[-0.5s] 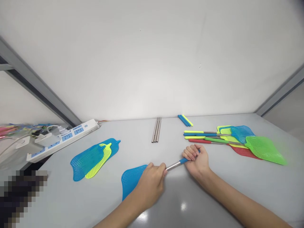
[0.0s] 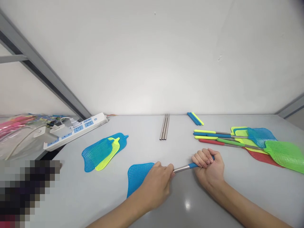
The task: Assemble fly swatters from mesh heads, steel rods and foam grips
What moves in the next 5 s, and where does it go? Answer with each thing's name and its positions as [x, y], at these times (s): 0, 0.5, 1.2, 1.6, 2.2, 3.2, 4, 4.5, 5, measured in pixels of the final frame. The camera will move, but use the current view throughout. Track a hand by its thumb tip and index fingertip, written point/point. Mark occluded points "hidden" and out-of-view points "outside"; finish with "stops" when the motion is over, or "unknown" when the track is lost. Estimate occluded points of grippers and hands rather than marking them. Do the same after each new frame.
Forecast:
blue fly swatter: [174, 171] [173, 165] [172, 169] [174, 171] [177, 174] [177, 173] [178, 171] stops
left hand: [173, 173]/[171, 183] [172, 166]/[169, 175] [175, 171]/[168, 177] [175, 175]/[169, 179] [176, 176]/[171, 184] [177, 175]/[171, 185] [178, 174]/[171, 184] stops
right hand: [208, 150]/[212, 162] [207, 147]/[210, 157] [205, 140]/[211, 146] [212, 138]/[216, 147] [212, 140]/[217, 150] [208, 142]/[214, 150] [203, 139]/[210, 144] stops

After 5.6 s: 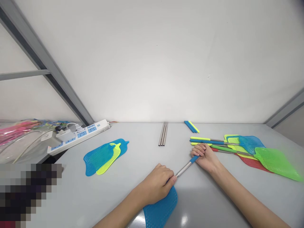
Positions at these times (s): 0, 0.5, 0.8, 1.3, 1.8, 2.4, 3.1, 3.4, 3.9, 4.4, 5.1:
blue fly swatter: [177, 175] [177, 176] [176, 178] [175, 177] [176, 177] [176, 176] [176, 177] [176, 176] [176, 173] [173, 171] [174, 169]
left hand: [176, 177]/[170, 186] [176, 179]/[170, 187] [177, 182]/[170, 187] [178, 181]/[171, 188] [177, 179]/[171, 187] [177, 179]/[170, 187] [176, 179]/[170, 187] [176, 179]/[170, 186] [174, 175]/[170, 184] [173, 171]/[170, 180] [173, 170]/[171, 180]
right hand: [199, 145]/[205, 150] [199, 145]/[205, 150] [199, 146]/[205, 149] [198, 144]/[204, 147] [200, 142]/[200, 145] [200, 142]/[203, 146] [198, 143]/[201, 147] [199, 143]/[202, 147] [201, 138]/[199, 143] [195, 141]/[190, 139] [193, 141]/[190, 140]

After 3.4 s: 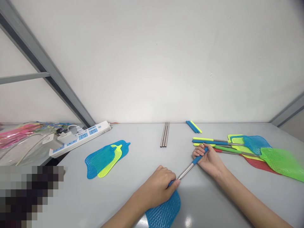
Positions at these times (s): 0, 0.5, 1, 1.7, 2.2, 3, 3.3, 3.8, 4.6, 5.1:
blue fly swatter: [179, 179] [178, 175] [175, 173] [176, 171] [176, 171] [177, 172] [176, 172] [176, 176] [180, 180] [181, 184]
left hand: [179, 181]/[173, 189] [177, 177]/[172, 187] [176, 174]/[173, 183] [176, 173]/[174, 183] [175, 173]/[172, 183] [175, 173]/[173, 184] [175, 173]/[172, 184] [176, 177]/[171, 188] [183, 181]/[180, 191] [187, 186]/[192, 183]
right hand: [201, 143]/[205, 148] [204, 138]/[202, 143] [197, 141]/[193, 140] [196, 141]/[192, 140] [196, 142]/[194, 136] [196, 142]/[194, 137] [196, 142]/[194, 137] [195, 142]/[192, 137] [193, 142]/[189, 137] [192, 143]/[185, 139]

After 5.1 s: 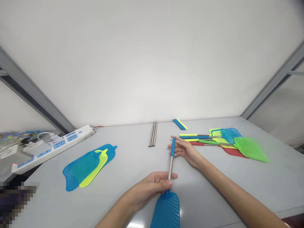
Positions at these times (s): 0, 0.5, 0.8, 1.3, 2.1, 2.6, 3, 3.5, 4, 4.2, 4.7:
blue fly swatter: [169, 180] [166, 190] [163, 187] [161, 184] [161, 184] [160, 182] [161, 182] [161, 181] [157, 169] [156, 168] [163, 167]
green fly swatter: [236, 145] [236, 145] [236, 145] [233, 147] [236, 143] [216, 136] [212, 137] [213, 138] [216, 150] stops
left hand: [173, 181]/[179, 177] [172, 178]/[171, 178] [167, 172]/[166, 173] [164, 167]/[163, 170] [165, 167]/[165, 172] [164, 167]/[163, 170] [164, 167]/[163, 171] [164, 167]/[164, 170] [154, 157]/[153, 161] [152, 157]/[152, 161] [158, 164]/[153, 170]
right hand: [178, 141]/[172, 137] [194, 129]/[190, 130] [224, 128]/[220, 126] [231, 151]/[230, 147] [230, 143]/[232, 143] [215, 138]/[215, 136] [212, 139]/[210, 134] [212, 139]/[212, 133] [191, 158]/[186, 156] [200, 155]/[196, 153] [168, 188]/[161, 190]

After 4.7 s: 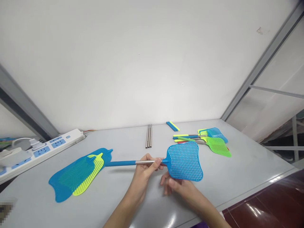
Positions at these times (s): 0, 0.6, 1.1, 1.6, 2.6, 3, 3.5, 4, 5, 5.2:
blue fly swatter: [165, 162] [178, 157] [188, 155] [195, 143] [185, 145] [184, 147] [178, 148] [177, 153] [181, 150] [180, 148]
left hand: [161, 160]/[156, 166] [150, 154]/[161, 156] [157, 157]/[165, 156] [170, 172]/[171, 184] [170, 171]/[170, 190] [173, 174]/[175, 191] [169, 165]/[171, 184] [170, 171]/[168, 185] [170, 170]/[168, 186] [170, 168]/[170, 183]
right hand: [171, 180]/[164, 185] [186, 160]/[178, 161] [194, 156]/[189, 152] [203, 129]/[200, 138] [188, 132]/[189, 142] [185, 135]/[184, 141] [183, 134]/[173, 134] [183, 137]/[174, 136] [186, 138]/[174, 142] [183, 137]/[173, 140]

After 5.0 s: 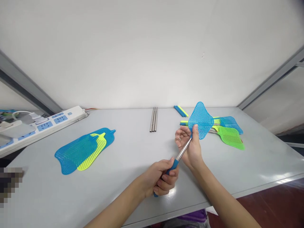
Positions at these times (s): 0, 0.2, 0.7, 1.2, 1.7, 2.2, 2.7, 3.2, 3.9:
blue fly swatter: [190, 139] [189, 136] [172, 123] [174, 123] [192, 145] [185, 147] stops
blue fly swatter: [221, 123] [221, 123] [221, 123] [220, 122] [236, 110] [213, 130] [192, 130] [188, 140] [184, 144]
left hand: [175, 158]/[171, 174] [175, 156]/[174, 172] [165, 145]/[166, 156] [163, 145]/[162, 153] [168, 153]/[169, 156] [153, 137]/[159, 138] [165, 153]/[169, 149] [164, 155]/[162, 158] [164, 157]/[162, 165]
right hand: [198, 126]/[182, 128] [194, 124]/[181, 126] [221, 123]/[218, 119] [218, 123]/[218, 122] [228, 110]/[226, 111] [202, 129]/[200, 130] [194, 124]/[189, 117] [202, 135]/[191, 128] [198, 138]/[189, 131]

